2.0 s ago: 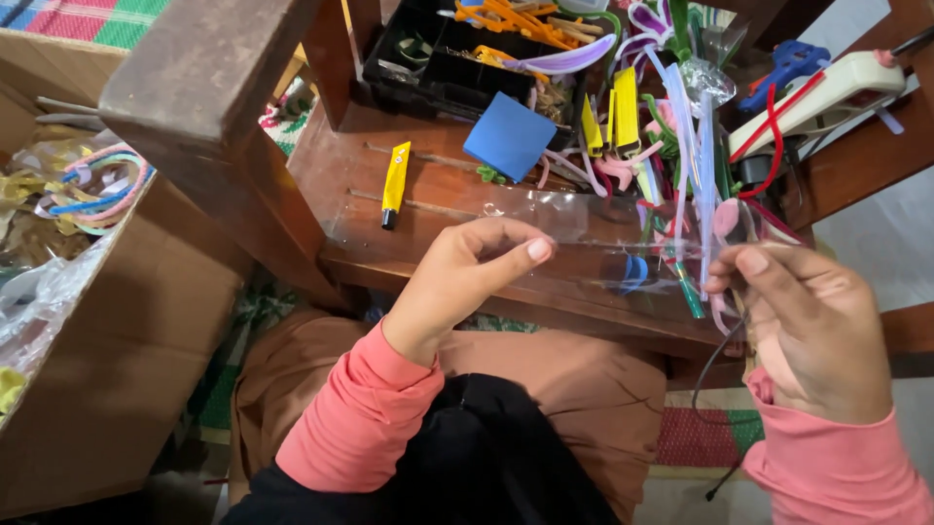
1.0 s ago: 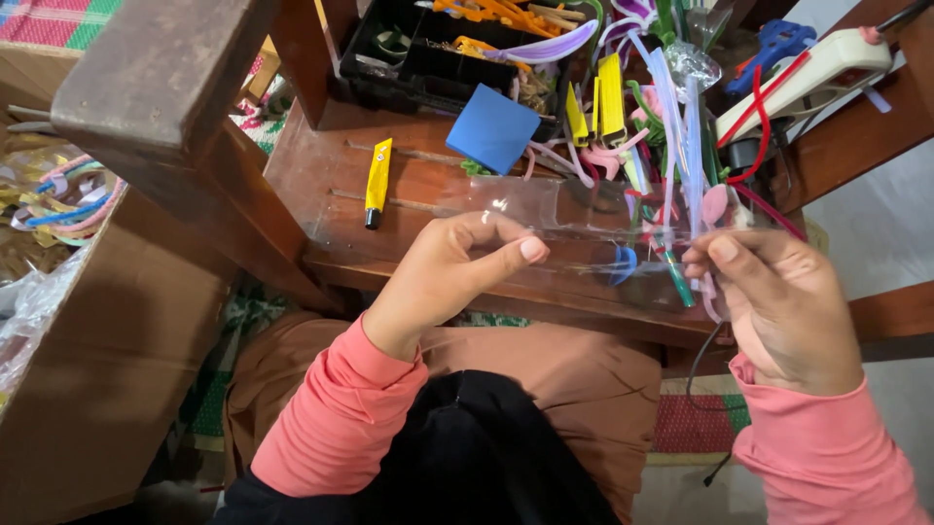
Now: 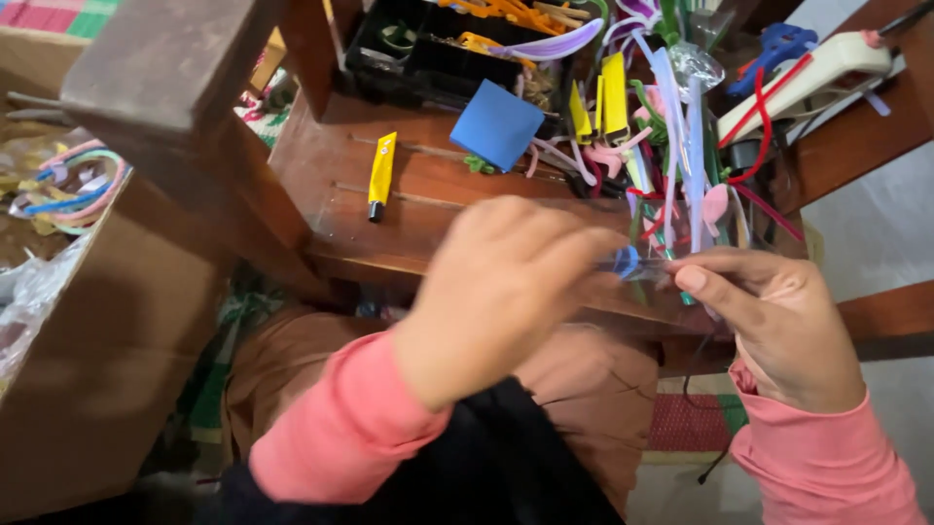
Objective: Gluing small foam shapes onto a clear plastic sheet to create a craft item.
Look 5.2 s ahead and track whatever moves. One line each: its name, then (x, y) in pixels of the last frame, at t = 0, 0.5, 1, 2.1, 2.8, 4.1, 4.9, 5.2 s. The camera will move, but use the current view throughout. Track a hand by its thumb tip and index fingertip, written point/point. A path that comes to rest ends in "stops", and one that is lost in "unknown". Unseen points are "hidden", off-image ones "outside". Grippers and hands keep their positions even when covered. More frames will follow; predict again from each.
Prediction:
clear plastic sheet: (576, 262) (578, 266) (593, 272) (616, 293) (615, 326) (631, 299) (613, 319) (592, 336)
left hand: (602, 274)/(605, 236) (609, 281)/(610, 260) (588, 275)/(603, 253) (641, 305)/(655, 274) (641, 333)/(620, 321) (593, 376)/(589, 248) (582, 340)/(590, 296) (577, 341)/(595, 308)
right hand: (694, 279)/(681, 268) (683, 279)/(656, 274) (755, 261)/(720, 262) (677, 318)/(671, 310) (688, 331)/(680, 329) (694, 283)/(685, 292) (691, 262)/(665, 274) (694, 307)/(660, 302)

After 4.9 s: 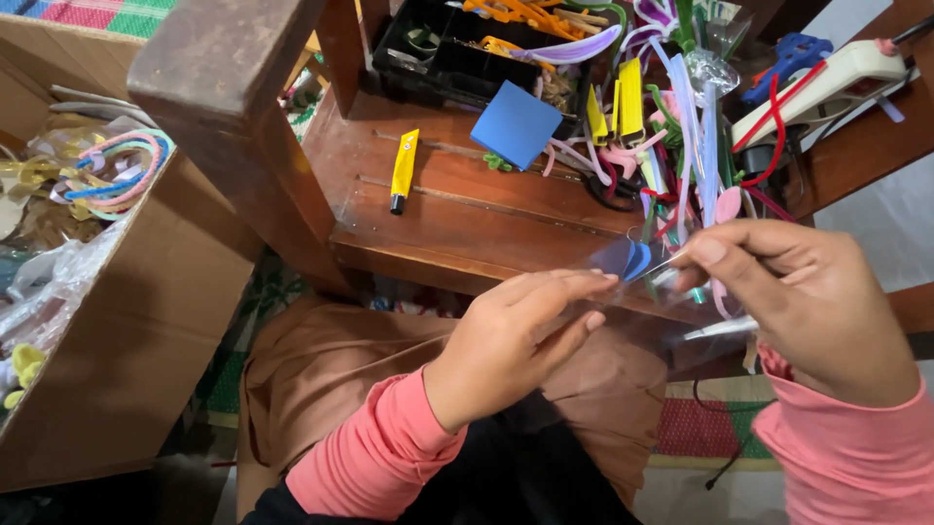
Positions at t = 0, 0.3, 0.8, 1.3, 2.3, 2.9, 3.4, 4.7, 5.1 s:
clear plastic sheet: (628, 306) (607, 324) (583, 309) (589, 302) (595, 306) (599, 307) (606, 303) (611, 354) (612, 355)
left hand: (597, 324)/(606, 281) (593, 325)/(611, 293) (585, 326)/(615, 289) (532, 275)/(523, 240) (539, 305)/(539, 303) (540, 305)/(554, 304) (546, 289)/(565, 293) (572, 445)/(618, 282) (561, 424)/(625, 295)
right hand: (704, 254)/(679, 266) (706, 299)/(673, 295) (686, 310)/(648, 313) (728, 313)/(681, 310) (705, 334)/(681, 328) (709, 333)/(685, 324) (714, 322)/(689, 316) (751, 402)/(675, 349) (738, 415)/(675, 357)

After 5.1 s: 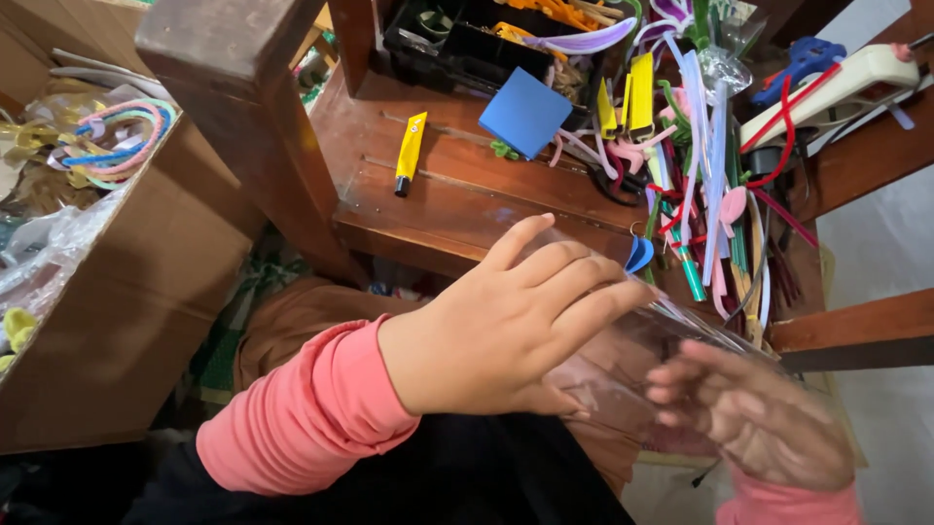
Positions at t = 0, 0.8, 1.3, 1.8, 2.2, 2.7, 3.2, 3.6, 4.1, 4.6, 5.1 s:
clear plastic sheet: (620, 343) (617, 345) (621, 358) (619, 335) (613, 335) (605, 325) (589, 315) (584, 304) (590, 312) (579, 312) (592, 332)
left hand: (566, 410)/(640, 281) (564, 415)/(644, 299) (566, 419)/(646, 306) (556, 401)/(621, 286) (558, 389)/(615, 274) (574, 371)/(613, 279) (554, 374)/(599, 274) (541, 379)/(581, 263) (548, 373)/(587, 274) (538, 376)/(575, 268) (567, 409)/(582, 276)
right hand: (745, 408)/(684, 348) (688, 384)/(635, 324) (677, 379)/(623, 327) (750, 400)/(704, 350) (809, 405)/(732, 361) (709, 363)/(714, 347) (722, 359)/(718, 339) (845, 375)/(824, 362) (699, 345)/(700, 331) (704, 363)/(702, 334) (739, 354)/(723, 342)

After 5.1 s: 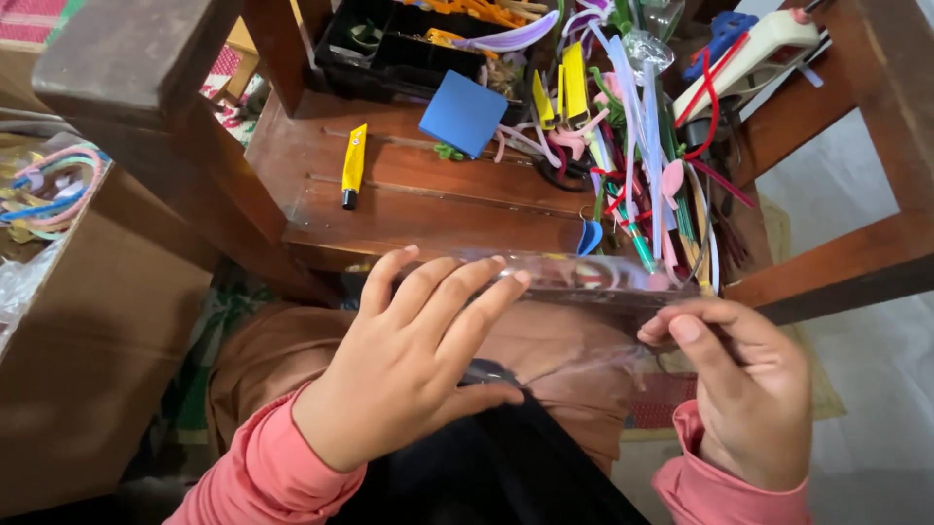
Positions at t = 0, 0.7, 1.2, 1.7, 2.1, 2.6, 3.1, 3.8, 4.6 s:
clear plastic sheet: (543, 321) (551, 337) (547, 333) (550, 335) (551, 337) (564, 322) (595, 288) (613, 296) (605, 304)
left hand: (522, 397)/(518, 267) (610, 354)/(631, 291) (598, 355)/(630, 305) (603, 341)/(600, 318) (596, 340)/(597, 313) (568, 324)/(569, 308) (459, 284)/(435, 267) (535, 293)/(538, 284) (533, 315)/(550, 300)
right hand: (685, 326)/(670, 317) (653, 333)/(638, 314) (650, 338)/(640, 322) (657, 335)/(647, 326) (649, 331)/(640, 317) (679, 314)/(667, 300) (751, 308)/(744, 303) (753, 328)/(748, 319) (756, 334)/(750, 326)

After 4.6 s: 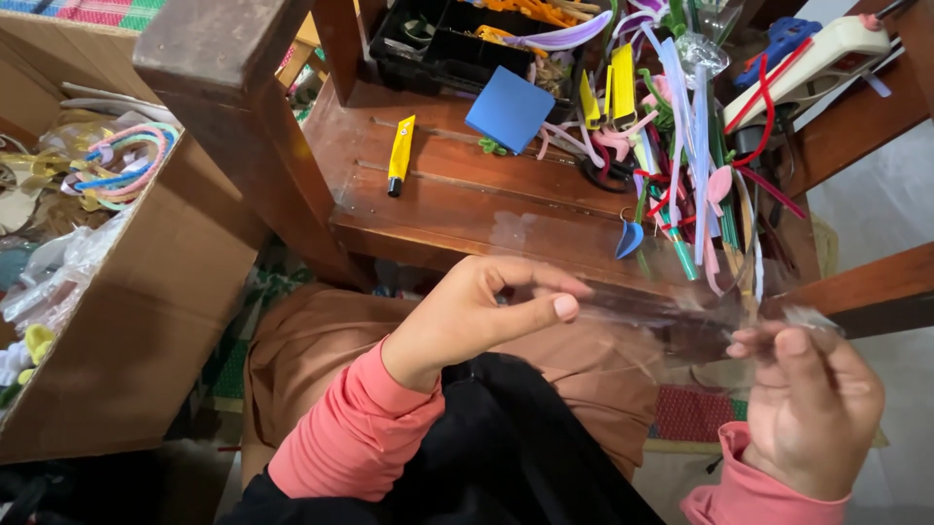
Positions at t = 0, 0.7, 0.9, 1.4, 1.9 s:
clear plastic sheet: (635, 306) (608, 285) (603, 281) (595, 305) (778, 201)
left hand: (564, 311)/(580, 298) (526, 290)/(531, 282) (524, 302)/(530, 293) (564, 340)/(568, 330) (585, 208)/(555, 88)
right hand: (789, 346)/(783, 338) (831, 327)/(802, 326) (786, 334)/(828, 284) (621, 392)/(638, 261) (769, 279)/(780, 187)

